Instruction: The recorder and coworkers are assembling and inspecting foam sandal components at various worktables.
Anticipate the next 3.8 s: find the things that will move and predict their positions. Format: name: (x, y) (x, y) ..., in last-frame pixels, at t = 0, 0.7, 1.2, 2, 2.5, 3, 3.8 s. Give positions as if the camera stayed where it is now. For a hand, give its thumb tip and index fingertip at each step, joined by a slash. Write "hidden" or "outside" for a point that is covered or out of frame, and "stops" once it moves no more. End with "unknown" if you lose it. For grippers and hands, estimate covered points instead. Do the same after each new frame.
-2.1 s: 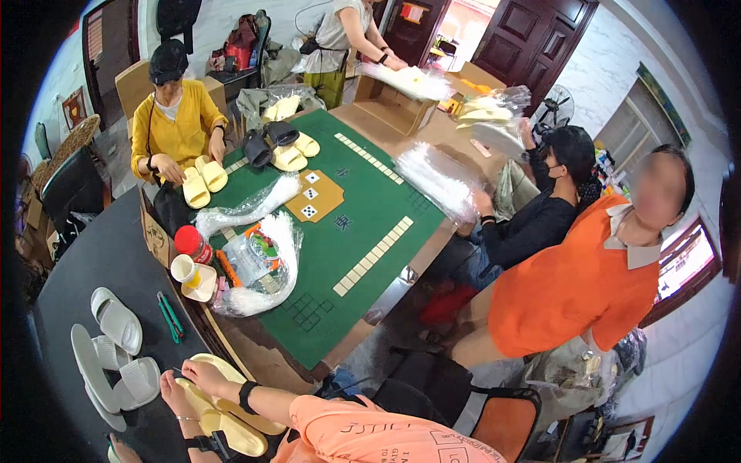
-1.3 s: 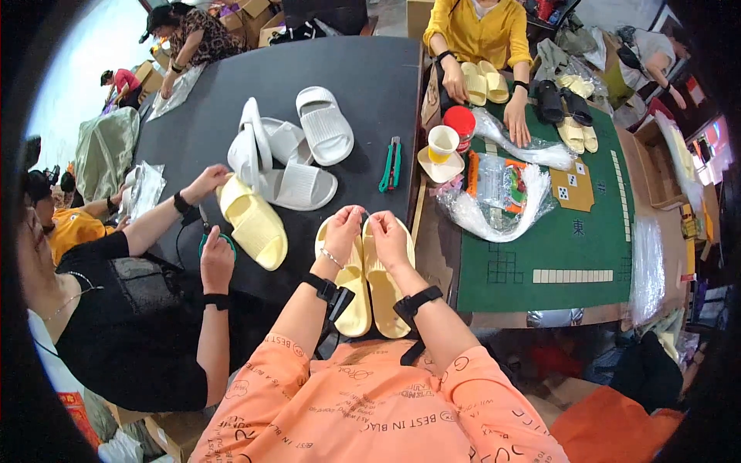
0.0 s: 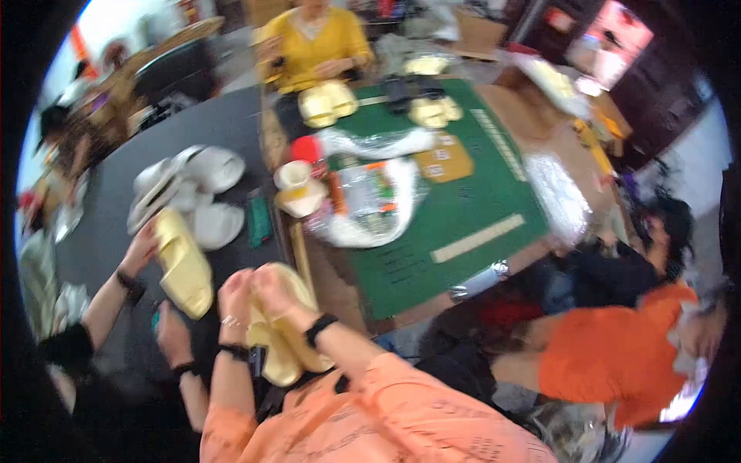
yellow foam sandal: (266, 338) (266, 338) (257, 334) (508, 232) (494, 239) (487, 237) hidden
yellow foam sandal: (296, 317) (296, 317) (290, 309) (542, 228) (517, 220) (502, 217) hidden
yellow foam sandal: (189, 281) (189, 281) (189, 281) hidden hidden (187, 271) (268, 334)
yellow foam sandal: (174, 240) (174, 240) (174, 240) hidden hidden (170, 231) (307, 248)
left hand: (246, 276)/(251, 272) (251, 279)/(254, 276) (239, 317)/(236, 305) (406, 278)/(408, 280) (354, 279)/(354, 277) (194, 260)/(175, 254) (274, 362)/(275, 355)
right hand: (255, 277)/(255, 281) (256, 279)/(259, 280) (279, 343)/(278, 328) (524, 231)/(521, 231) (511, 240)/(513, 240) (321, 271)/(329, 269) (340, 211)/(339, 210)

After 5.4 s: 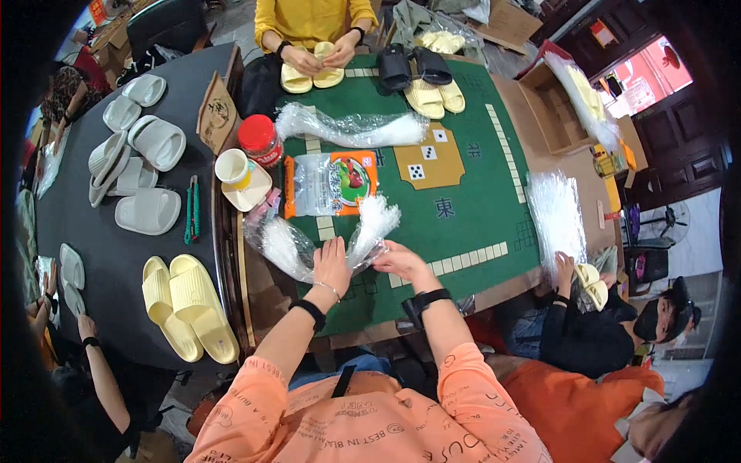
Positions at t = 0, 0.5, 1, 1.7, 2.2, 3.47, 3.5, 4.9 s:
yellow foam sandal: (168, 308) (168, 308) (168, 308) (168, 308) (168, 308) (184, 296) (183, 296) (172, 310)
bagged bundle of white plastic ties: (328, 264) (335, 267) (336, 264) (306, 281) stops
thin clear plastic tie: hidden (397, 230) (481, 214) (227, 347) (196, 342) hidden hidden hidden
left hand: (348, 267)/(342, 239) (351, 275)/(350, 257) (351, 273)/(351, 255) (214, 354)/(221, 367) (216, 373)/(218, 371) (174, 251)/(175, 251) (173, 250)/(174, 250) (194, 258)/(197, 255)
right hand: (378, 256)/(378, 242) (401, 226)/(400, 231) (545, 200)/(539, 203) (242, 336)/(242, 340) (186, 316)/(189, 326) (175, 296)/(180, 296) (176, 298)/(181, 299) (204, 278)/(202, 285)

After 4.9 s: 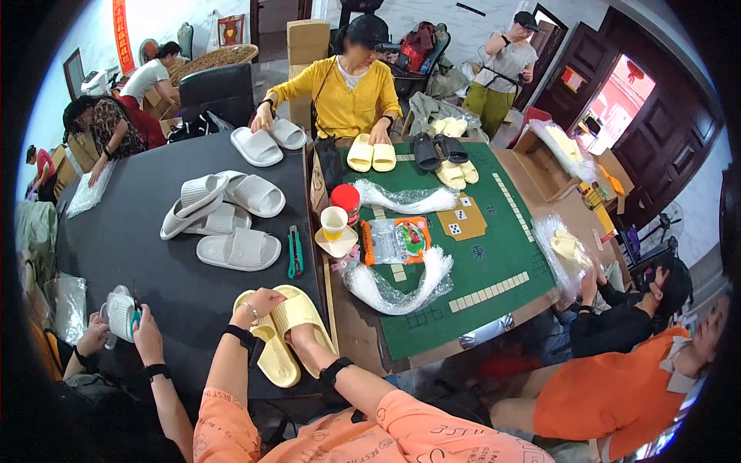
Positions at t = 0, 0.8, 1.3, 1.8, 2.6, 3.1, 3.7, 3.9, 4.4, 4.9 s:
left hand: (281, 299)/(280, 299) (276, 299)/(271, 300) (262, 289)/(263, 285) (257, 286)/(257, 283) (268, 288)/(270, 288) (267, 292)/(268, 293) stops
right hand: (291, 317)/(288, 322) (300, 336)/(304, 337) (269, 293)/(269, 290) (266, 296)/(261, 296) (274, 285)/(276, 285) (277, 286)/(274, 287) (275, 289)/(272, 291) stops

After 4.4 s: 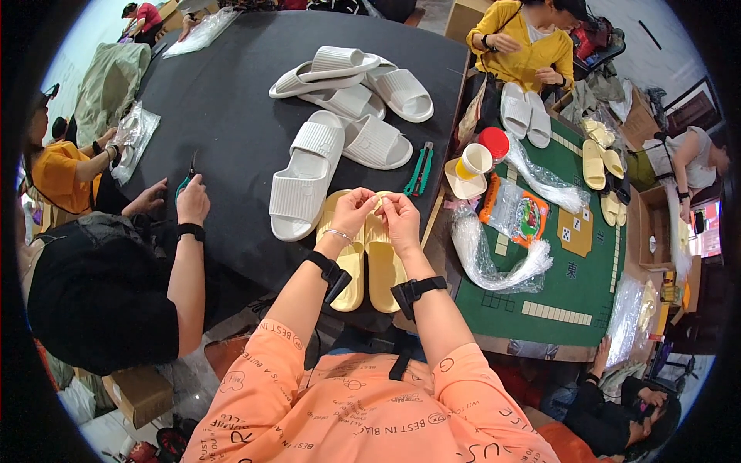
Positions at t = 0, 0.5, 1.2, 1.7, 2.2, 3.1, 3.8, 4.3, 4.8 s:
yellow foam sandal: (340, 252) (340, 252) (340, 252) (340, 252) (346, 261) (567, 320) (576, 337) hidden hidden
yellow foam sandal: (387, 253) (387, 253) (387, 253) (387, 253) (397, 255) (589, 326) (594, 329) hidden hidden
white foam sandal: (296, 203) (296, 203) (296, 203) (296, 203) (296, 203) (296, 203) (292, 196) (305, 258) (310, 267)
white foam sandal: (318, 141) (318, 141) (318, 141) (318, 141) (318, 141) (318, 141) (311, 145) (350, 214) (359, 226)
light gray foam sandal: (373, 142) (373, 142) (373, 142) (373, 142) (373, 142) (373, 142) (373, 142) (373, 142) (333, 135)
thin clear plastic tie: (380, 197) (378, 198) (368, 202) (364, 197) hidden hidden hidden hidden hidden
left hand: (378, 198)/(376, 200) (374, 200)/(374, 201) (364, 203)/(363, 204) (357, 198)/(357, 199) (387, 218)/(386, 215) (386, 213)/(362, 204) (275, 223)/(274, 221) (282, 277)/(280, 262) (283, 285)/(283, 270)
right hand: (385, 200)/(382, 200) (381, 203)/(379, 205) (371, 204)/(373, 209) (371, 205)/(374, 198) (366, 264)/(377, 257) (574, 321)/(569, 319) (483, 203)/(485, 193) (398, 146)/(411, 125) (353, 134)/(370, 111)

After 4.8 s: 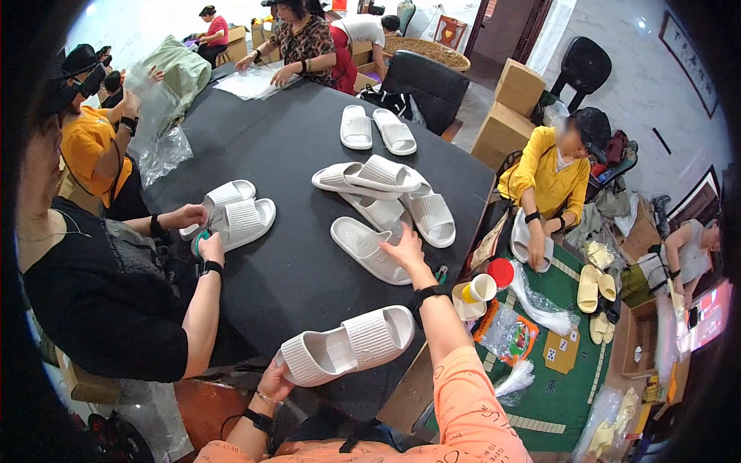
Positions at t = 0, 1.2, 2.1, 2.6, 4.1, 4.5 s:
white foam sandal: (321, 355) (352, 393) (492, 420) (464, 413) (356, 364) (351, 369)
white foam sandal: (377, 336) (418, 397) (519, 427) (492, 416) (386, 373) (388, 375)
light gray foam sandal: (373, 250) (458, 298) (542, 426) (553, 427) (553, 427) hidden
light gray foam sandal: (379, 210) (452, 225) (557, 440) (561, 440) (561, 440) hidden
left hand: (287, 360)/(289, 346) (308, 373)/(315, 360) (427, 381)/(430, 369) (406, 368)/(411, 357) (365, 356)/(355, 347) (369, 362)/(359, 352)
right hand: (384, 243)/(403, 225) (491, 280)/(483, 268) (554, 431)/(554, 430) (504, 409)/(501, 400) (439, 362)/(447, 351) (533, 377)/(530, 385)

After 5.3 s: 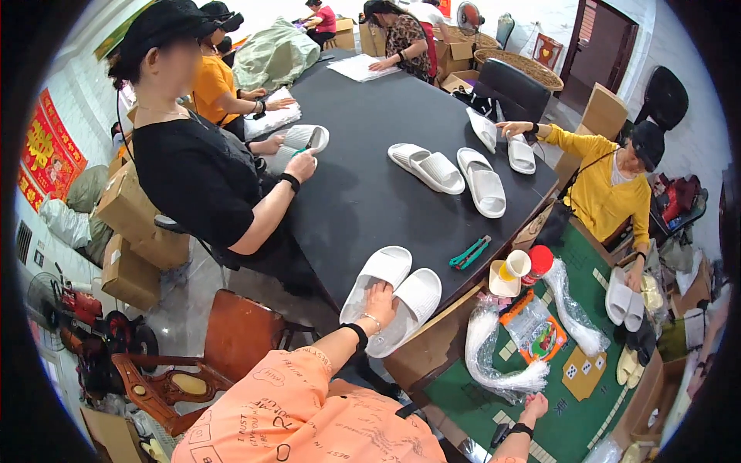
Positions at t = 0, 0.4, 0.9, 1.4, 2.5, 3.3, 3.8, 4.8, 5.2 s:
thin clear plastic tie: hidden hidden (552, 400) hidden (447, 347) (369, 319) (385, 277) (412, 299) (408, 309)
left hand: (395, 301)/(390, 287) (394, 301)/(389, 288) (396, 302)/(391, 288) (399, 301)/(394, 287) (443, 365)/(450, 368) (373, 304)/(368, 313) (398, 255)/(399, 252) (408, 262)/(405, 261) (409, 262)/(407, 260)
right hand: (541, 391)/(538, 393) (544, 394)/(543, 397) (588, 401)/(583, 400) (640, 386)/(636, 393) (453, 332)/(453, 335) (369, 325)/(365, 330) (380, 288)/(375, 292) (429, 340)/(430, 340) (451, 335)/(463, 336)

